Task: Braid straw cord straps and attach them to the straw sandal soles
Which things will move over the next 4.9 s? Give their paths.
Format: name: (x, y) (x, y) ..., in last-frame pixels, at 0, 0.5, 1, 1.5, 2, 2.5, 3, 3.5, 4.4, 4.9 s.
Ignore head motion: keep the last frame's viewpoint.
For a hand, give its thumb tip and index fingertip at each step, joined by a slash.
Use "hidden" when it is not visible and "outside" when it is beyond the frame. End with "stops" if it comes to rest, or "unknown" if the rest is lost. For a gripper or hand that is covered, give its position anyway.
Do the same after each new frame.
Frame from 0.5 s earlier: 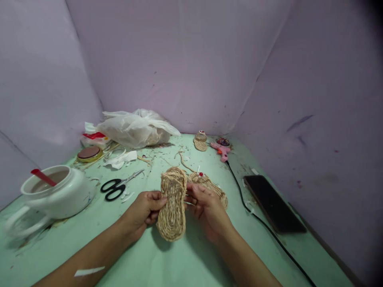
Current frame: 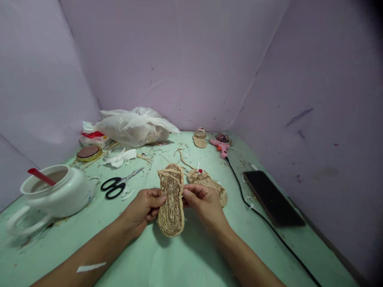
woven straw sandal with cord strap: (171, 199) (167, 208) (163, 211) (170, 206) (170, 204) stops
left hand: (171, 197)/(166, 203) (159, 196)/(161, 194) (157, 196)/(157, 199) (172, 213)/(162, 228) (167, 198)/(161, 202) (167, 195)/(161, 201) (170, 197)/(161, 202) (168, 196)/(160, 202) (171, 200)/(167, 199) (171, 200)/(167, 198)
right hand: (180, 190)/(181, 192) (171, 200)/(174, 195) (164, 198)/(162, 196) (176, 191)/(178, 195) (179, 189)/(180, 192) (180, 188)/(180, 184) (181, 191)/(185, 191) (180, 191)/(182, 194) (183, 194)/(187, 201) (183, 194)/(186, 198)

